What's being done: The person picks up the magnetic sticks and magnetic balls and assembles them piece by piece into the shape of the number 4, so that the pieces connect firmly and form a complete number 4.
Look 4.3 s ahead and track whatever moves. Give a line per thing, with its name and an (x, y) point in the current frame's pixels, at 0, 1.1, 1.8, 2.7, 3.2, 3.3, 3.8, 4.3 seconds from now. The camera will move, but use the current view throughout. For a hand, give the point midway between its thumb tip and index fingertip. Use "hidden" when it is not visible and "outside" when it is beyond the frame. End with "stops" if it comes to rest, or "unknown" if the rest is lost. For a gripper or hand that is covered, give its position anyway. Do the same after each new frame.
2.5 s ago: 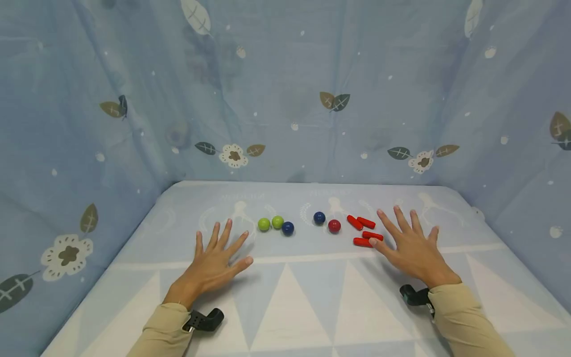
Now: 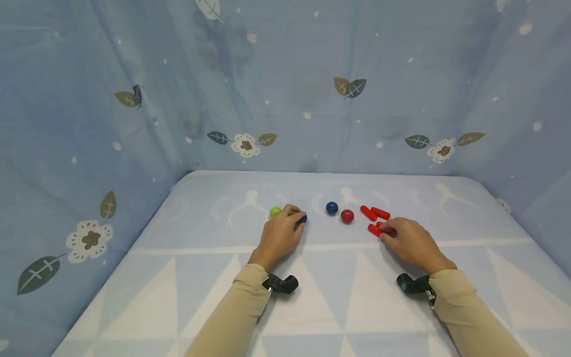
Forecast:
blue magnetic ball: (302, 217) (302, 222) (304, 233) (292, 235) stops
red magnetic stick: (377, 231) (375, 234) (372, 234) (341, 237) (330, 238) (329, 238) (319, 235) (314, 240)
left hand: (302, 219) (302, 223) (302, 233) (291, 232) (293, 236) stops
right hand: (377, 235) (376, 237) (373, 233) (338, 236) (327, 237) (325, 237) (315, 234) (310, 239)

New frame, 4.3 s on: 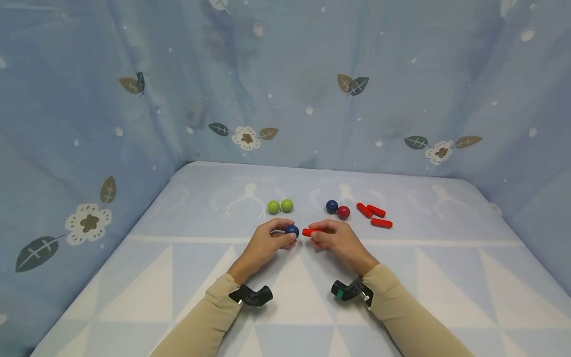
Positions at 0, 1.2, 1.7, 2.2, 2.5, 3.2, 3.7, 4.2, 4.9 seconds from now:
left hand: (292, 231) (294, 232) (298, 233) (299, 236) (299, 236) (299, 238) stops
right hand: (308, 233) (307, 235) (307, 235) (307, 235) (307, 235) (308, 236) (321, 228) (349, 213) (344, 208)

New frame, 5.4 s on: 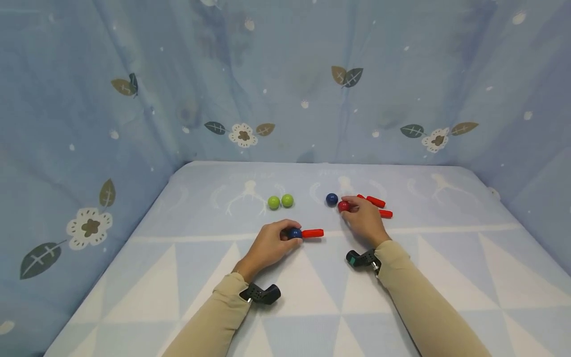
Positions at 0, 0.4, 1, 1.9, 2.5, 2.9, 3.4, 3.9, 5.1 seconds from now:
red magnetic ball: (344, 206) (346, 211) (344, 219) (338, 228) (337, 229) (334, 231) stops
right hand: (340, 206) (343, 209) (340, 219) (333, 227) (332, 228) (329, 231) stops

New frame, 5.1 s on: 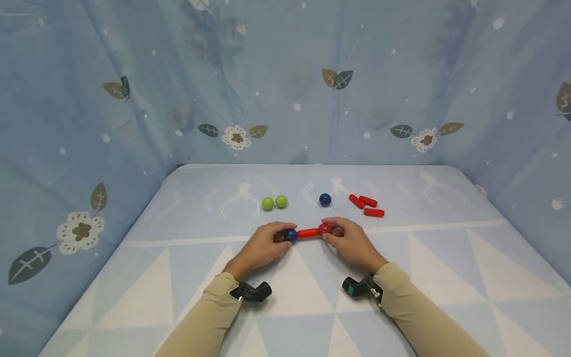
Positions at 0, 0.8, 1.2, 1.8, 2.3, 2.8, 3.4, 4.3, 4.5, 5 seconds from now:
red magnetic stick: (308, 233) (308, 232) (306, 231) (302, 227) stops
red magnetic ball: (325, 229) (324, 226) (321, 225) (309, 217) (304, 214) stops
right hand: (320, 230) (324, 228) (321, 226) (309, 217) (305, 215) (303, 216) (305, 217) (360, 208) (374, 203) (380, 207)

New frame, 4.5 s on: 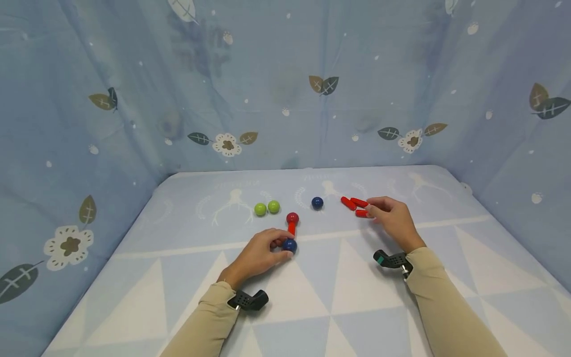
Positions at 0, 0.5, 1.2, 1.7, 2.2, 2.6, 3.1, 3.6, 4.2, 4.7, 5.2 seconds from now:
red magnetic stick: (365, 213) (365, 213) (364, 215) (363, 217) (345, 219) (329, 228) (315, 237) (308, 243) stops
right hand: (364, 205) (369, 208) (365, 214) (361, 218) (342, 219) (324, 228) (310, 239) (302, 244) (302, 243) (304, 242) (307, 242)

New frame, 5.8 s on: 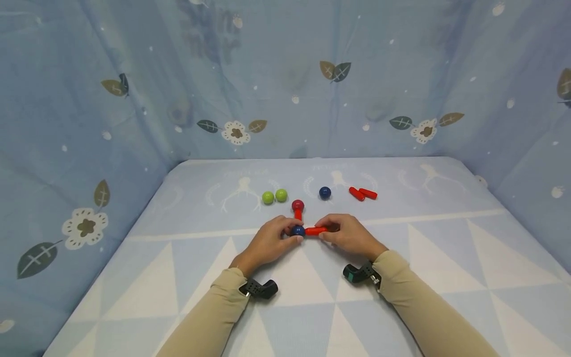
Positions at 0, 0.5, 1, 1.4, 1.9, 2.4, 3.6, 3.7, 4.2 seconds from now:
right hand: (315, 233) (316, 233) (329, 220) (333, 215) (332, 201) (328, 195) (324, 196) (324, 196) (329, 198)

